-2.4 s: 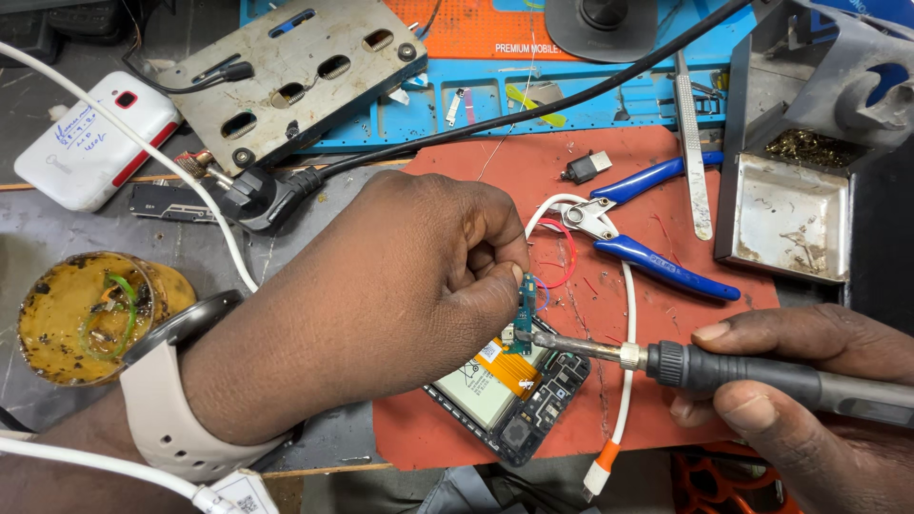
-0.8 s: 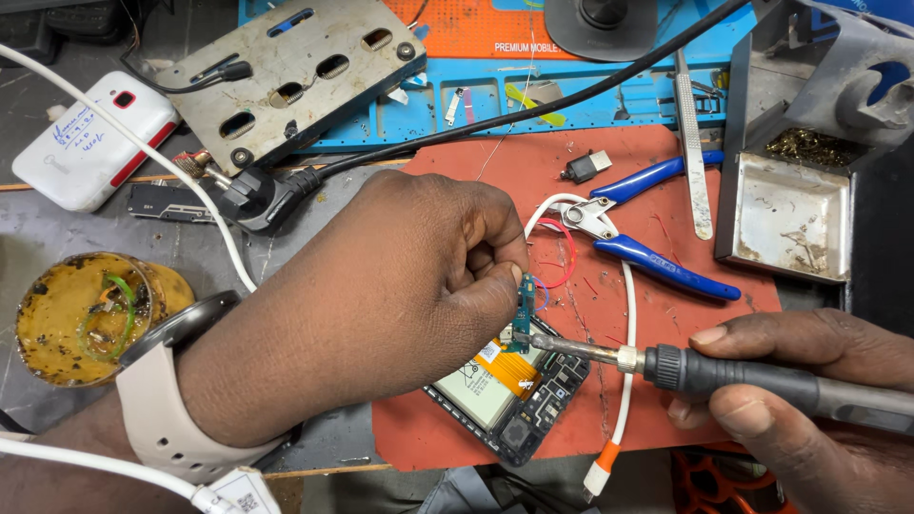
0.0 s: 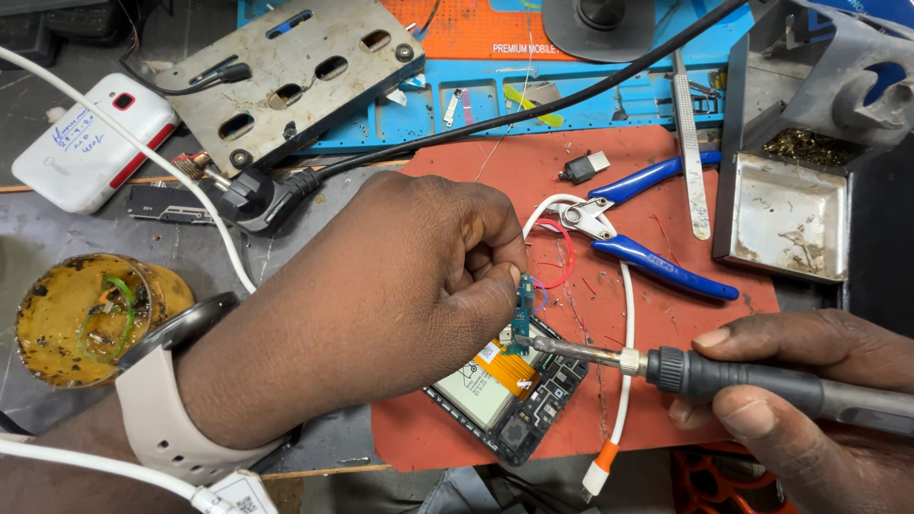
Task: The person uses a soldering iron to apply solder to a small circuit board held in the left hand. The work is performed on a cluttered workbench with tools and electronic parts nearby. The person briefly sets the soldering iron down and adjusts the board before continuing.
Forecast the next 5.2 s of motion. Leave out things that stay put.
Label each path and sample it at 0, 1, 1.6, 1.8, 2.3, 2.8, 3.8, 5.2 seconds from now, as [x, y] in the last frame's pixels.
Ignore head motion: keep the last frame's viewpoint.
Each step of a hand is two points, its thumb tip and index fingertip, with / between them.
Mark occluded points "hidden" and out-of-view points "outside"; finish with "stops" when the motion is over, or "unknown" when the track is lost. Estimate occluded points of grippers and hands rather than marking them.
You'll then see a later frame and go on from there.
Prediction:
soldering iron: [731, 381] [735, 381] [726, 382] [722, 381] [728, 384] [724, 382] [699, 447] [656, 483]
right hand: [734, 379]/[725, 345] [736, 380]/[727, 346] [730, 384]/[720, 347] [722, 383]/[715, 346] [734, 383]/[721, 348] [722, 385]/[714, 346] [701, 429]/[689, 382] [628, 495]/[621, 428]

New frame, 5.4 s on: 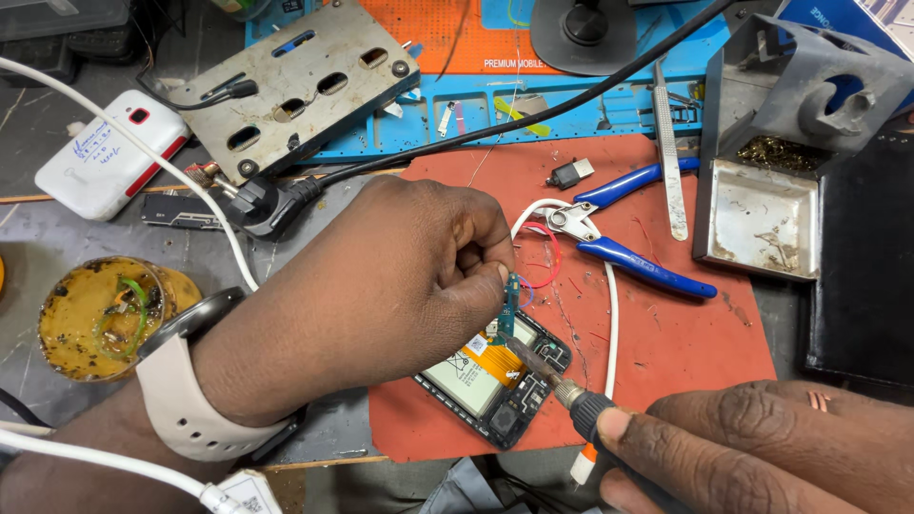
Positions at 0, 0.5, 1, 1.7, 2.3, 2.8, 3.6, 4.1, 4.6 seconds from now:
soldering iron: [643, 464] [831, 408] [740, 421] [708, 416] [722, 417] [706, 415] [667, 434] stops
small teal circuit board: [507, 310] [502, 312] [502, 310] [504, 313] [503, 313] [503, 314] [500, 318] [495, 322] [490, 325]
right hand: [620, 477]/[611, 418] [720, 406]/[720, 351] [692, 424]/[691, 374] [677, 432]/[674, 385] [697, 437]/[691, 398] [674, 436]/[681, 380] [631, 456]/[635, 386] [624, 451]/[624, 379] [622, 453]/[626, 387]

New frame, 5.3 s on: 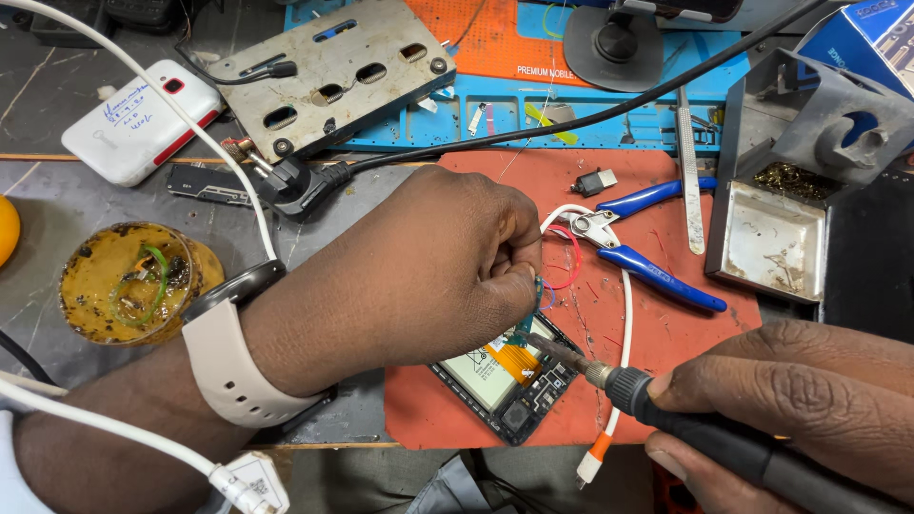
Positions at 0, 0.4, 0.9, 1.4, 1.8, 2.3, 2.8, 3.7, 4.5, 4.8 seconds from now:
soldering iron: [691, 427] [697, 427] [732, 428] [711, 417] [708, 417] [694, 432] [690, 432] [721, 435] [712, 418] [710, 418]
right hand: [645, 437]/[660, 375] [653, 452]/[660, 386] [679, 434]/[696, 381] [660, 424]/[681, 372] [662, 437]/[672, 374] [652, 448]/[657, 385] [644, 448]/[653, 383] [684, 456]/[700, 405] [662, 434]/[682, 376] [652, 436]/[672, 373]

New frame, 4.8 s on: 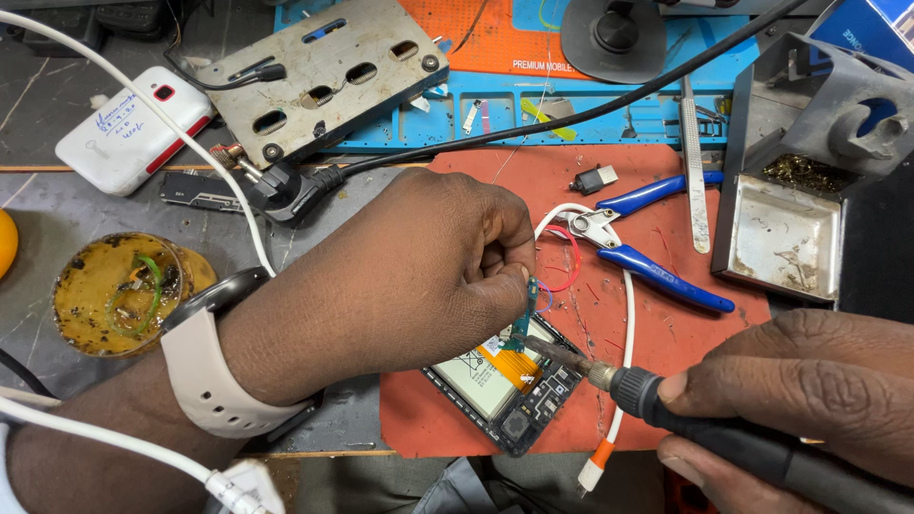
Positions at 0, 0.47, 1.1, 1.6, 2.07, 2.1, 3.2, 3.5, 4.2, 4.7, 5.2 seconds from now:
soldering iron: [707, 425] [870, 308] outside outside outside stops
small teal circuit board: [523, 317] [522, 315] [505, 312] [517, 291] hidden hidden [586, 380] [581, 379] [571, 383] [569, 384] [574, 361]
left hand: [508, 280]/[501, 282] [511, 280]/[507, 280] [497, 277]/[490, 286] [523, 251]/[514, 250] [544, 266]/[562, 233] [544, 269]/[571, 227] [544, 260]/[542, 238] [545, 269]/[545, 241] [550, 311]/[561, 274] [550, 338]/[550, 298] [558, 393]/[605, 276]
right hand: [653, 439]/[671, 375] [791, 302]/[832, 242] outside [858, 171]/outside [738, 432]/[799, 400] [721, 441]/[770, 396] [661, 381]/[613, 364] [646, 371]/[609, 363] [624, 389]/[605, 369] [628, 393]/[596, 369] [616, 376]/[610, 357]

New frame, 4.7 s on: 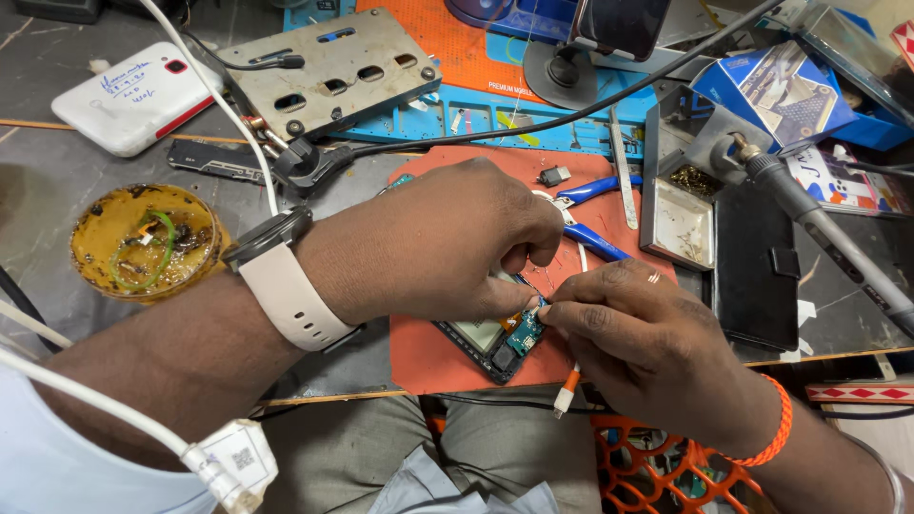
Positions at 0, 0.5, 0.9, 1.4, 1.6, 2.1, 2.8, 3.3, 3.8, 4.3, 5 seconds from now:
white USB cable with orange band: [574, 374] [574, 374] [574, 374] [574, 374] [574, 374] [574, 374] [574, 374] [574, 374] [574, 374] [574, 374] [580, 354]
left hand: [516, 292]/[515, 263] [518, 337]/[554, 247] [518, 340]/[562, 234] [514, 331]/[560, 233] [510, 341]/[558, 229] [511, 327]/[561, 230] [485, 307]/[552, 225] [475, 293]/[547, 218] [483, 295]/[555, 209] [475, 292]/[544, 210] [505, 314]/[568, 225]
right hand: [565, 339]/[547, 316] [557, 327]/[556, 309] [557, 330]/[551, 314] [546, 338]/[546, 310] [553, 343]/[535, 300] [553, 343]/[532, 304] [556, 344]/[527, 300] [555, 337]/[528, 301] [557, 337]/[529, 299] [567, 370]/[526, 301] [586, 390]/[572, 357]

